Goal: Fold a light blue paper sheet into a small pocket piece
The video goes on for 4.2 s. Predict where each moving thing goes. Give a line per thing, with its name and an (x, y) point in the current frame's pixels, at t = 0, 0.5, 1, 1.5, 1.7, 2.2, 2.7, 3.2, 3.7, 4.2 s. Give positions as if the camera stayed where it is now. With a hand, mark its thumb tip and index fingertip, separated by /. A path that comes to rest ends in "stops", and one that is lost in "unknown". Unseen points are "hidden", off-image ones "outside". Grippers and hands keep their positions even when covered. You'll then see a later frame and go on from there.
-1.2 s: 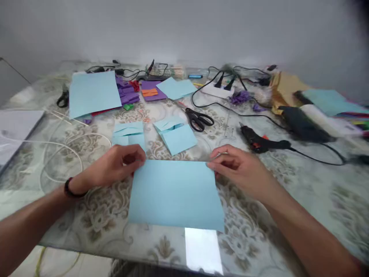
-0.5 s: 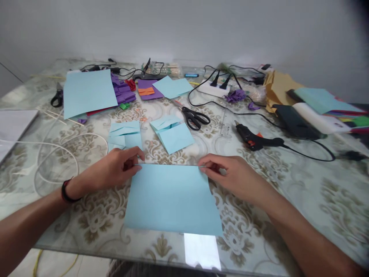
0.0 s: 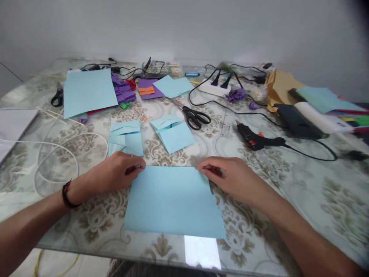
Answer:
left hand: (137, 167)/(140, 173) (135, 169)/(142, 171) (138, 168)/(142, 175) (135, 173)/(141, 175) (136, 177)/(140, 178) (142, 182)/(147, 176) (139, 193)/(149, 181) (135, 205)/(157, 195) (136, 221)/(158, 198) (132, 226)/(157, 201)
right hand: (203, 168)/(198, 173) (204, 170)/(197, 175) (204, 169)/(196, 174) (204, 174)/(196, 177) (204, 179)/(197, 179) (204, 190)/(198, 176) (205, 191)/(199, 175) (205, 196)/(200, 175) (202, 212)/(200, 175) (204, 234)/(203, 172)

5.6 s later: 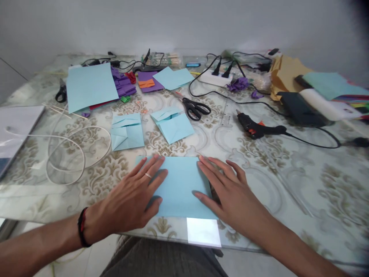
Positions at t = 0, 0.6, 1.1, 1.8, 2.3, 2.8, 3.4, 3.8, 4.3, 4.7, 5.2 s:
light blue paper sheet: (172, 186) (171, 186) (172, 185) (171, 186) (170, 185) (172, 187) (184, 198) (178, 135) (185, 191) (190, 204) (183, 198)
left hand: (159, 196)/(169, 173) (171, 204)/(187, 181) (170, 207)/(191, 189) (169, 235)/(193, 220) (154, 239)/(171, 217) (118, 233)/(135, 219) (156, 218)/(166, 216) (150, 145)/(146, 149) (167, 159)/(164, 156) (167, 166)/(170, 163) (157, 167)/(160, 168)
right hand: (195, 191)/(196, 164) (196, 191)/(197, 165) (193, 200)/(197, 164) (189, 215)/(197, 163) (192, 213)/(197, 161) (202, 212)/(200, 164) (260, 178)/(237, 149) (225, 132)/(202, 137) (197, 173)/(202, 185) (193, 180)/(187, 187) (199, 171)/(192, 175)

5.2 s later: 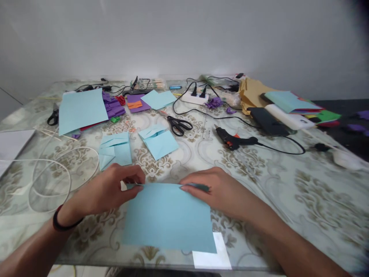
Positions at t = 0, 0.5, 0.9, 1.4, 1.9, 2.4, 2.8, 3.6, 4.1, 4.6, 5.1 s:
light blue paper sheet: (168, 216) (167, 207) (159, 224) (158, 183) (171, 208) (177, 244) (162, 218) (161, 213) (166, 228) (145, 198) (163, 210)
left hand: (142, 186)/(146, 186) (141, 185)/(144, 187) (155, 199)/(146, 210) (144, 172)/(132, 185) (148, 175)/(146, 172) (161, 190)/(161, 193) (140, 168)/(139, 174) (148, 179)/(148, 183) (156, 190)/(158, 195) (129, 167)/(129, 171) (145, 179)/(146, 183)
right hand: (182, 187)/(177, 191) (188, 171)/(188, 174) (177, 183)/(173, 186) (189, 159)/(196, 174) (186, 165)/(201, 181) (164, 192)/(167, 197) (172, 185)/(176, 190) (179, 180)/(178, 183) (174, 191)/(171, 195) (192, 172)/(191, 175) (180, 178)/(178, 178)

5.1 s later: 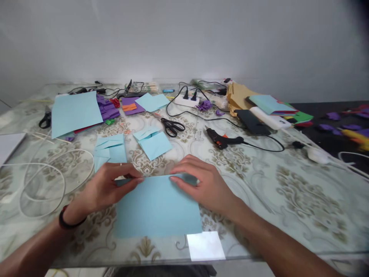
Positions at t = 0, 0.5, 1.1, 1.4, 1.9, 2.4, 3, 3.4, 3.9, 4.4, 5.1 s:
light blue paper sheet: (158, 207) (154, 225) (170, 190) (157, 206) (163, 223) (163, 218) (152, 210) (147, 204) (156, 213) (152, 235) (163, 231)
left hand: (140, 178)/(141, 183) (148, 187)/(151, 192) (124, 160)/(125, 163) (140, 176)/(143, 174) (149, 186)/(151, 191) (150, 186)/(152, 191) (136, 179)/(138, 185) (128, 175)/(127, 182) (138, 184)/(141, 189) (145, 194)/(147, 199) (135, 197)/(139, 199)
right hand: (173, 177)/(171, 176) (165, 188)/(165, 194) (183, 164)/(185, 167) (172, 175)/(172, 179) (164, 185)/(161, 189) (170, 185)/(168, 190) (180, 180)/(178, 182) (190, 168)/(189, 170) (174, 180)/(173, 184) (169, 194)/(167, 197) (175, 190)/(175, 194)

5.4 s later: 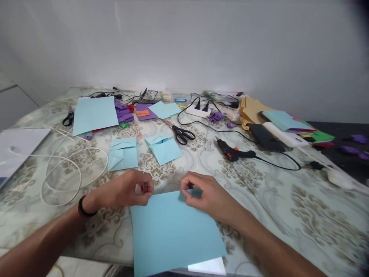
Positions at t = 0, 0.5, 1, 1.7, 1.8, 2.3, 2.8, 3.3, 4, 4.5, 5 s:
light blue paper sheet: (174, 229) (182, 226) (181, 201) (183, 180) (182, 180) (179, 186) (166, 217) (163, 232) (151, 193) (168, 214) (164, 228)
left hand: (142, 196)/(147, 197) (136, 196)/(140, 198) (145, 173)/(141, 171) (145, 170)/(139, 180) (145, 169)/(139, 180) (140, 160)/(140, 168) (152, 179)/(155, 183) (156, 190)/(160, 194) (139, 163)/(137, 166) (156, 180)/(156, 182) (158, 189)/(161, 193)
right hand: (188, 193)/(187, 195) (194, 188)/(193, 191) (202, 176)/(201, 178) (207, 160)/(209, 164) (206, 160)/(207, 164) (199, 166)/(199, 171) (181, 185)/(179, 189) (173, 194)/(172, 198) (198, 176)/(198, 180) (182, 184)/(181, 184) (175, 193)/(172, 197)

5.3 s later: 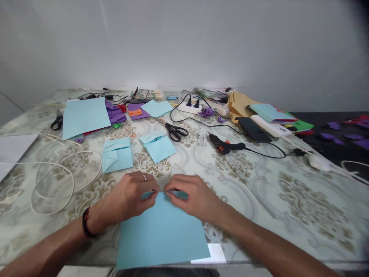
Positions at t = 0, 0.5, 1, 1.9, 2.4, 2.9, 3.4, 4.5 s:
light blue paper sheet: (161, 229) (162, 229) (156, 222) (154, 226) (157, 219) (171, 201) (162, 214) (161, 226)
left hand: (155, 191)/(158, 195) (157, 189)/(157, 195) (149, 186)/(152, 190) (147, 188)/(151, 192) (143, 186)/(146, 190) (134, 174)/(135, 177) (147, 179)/(147, 181) (153, 188)/(151, 196)
right hand: (169, 192)/(166, 196) (164, 190)/(163, 194) (175, 185)/(173, 189) (171, 190)/(170, 193) (175, 187)/(174, 190) (187, 171)/(186, 173) (179, 181)/(178, 183) (178, 194)/(176, 194)

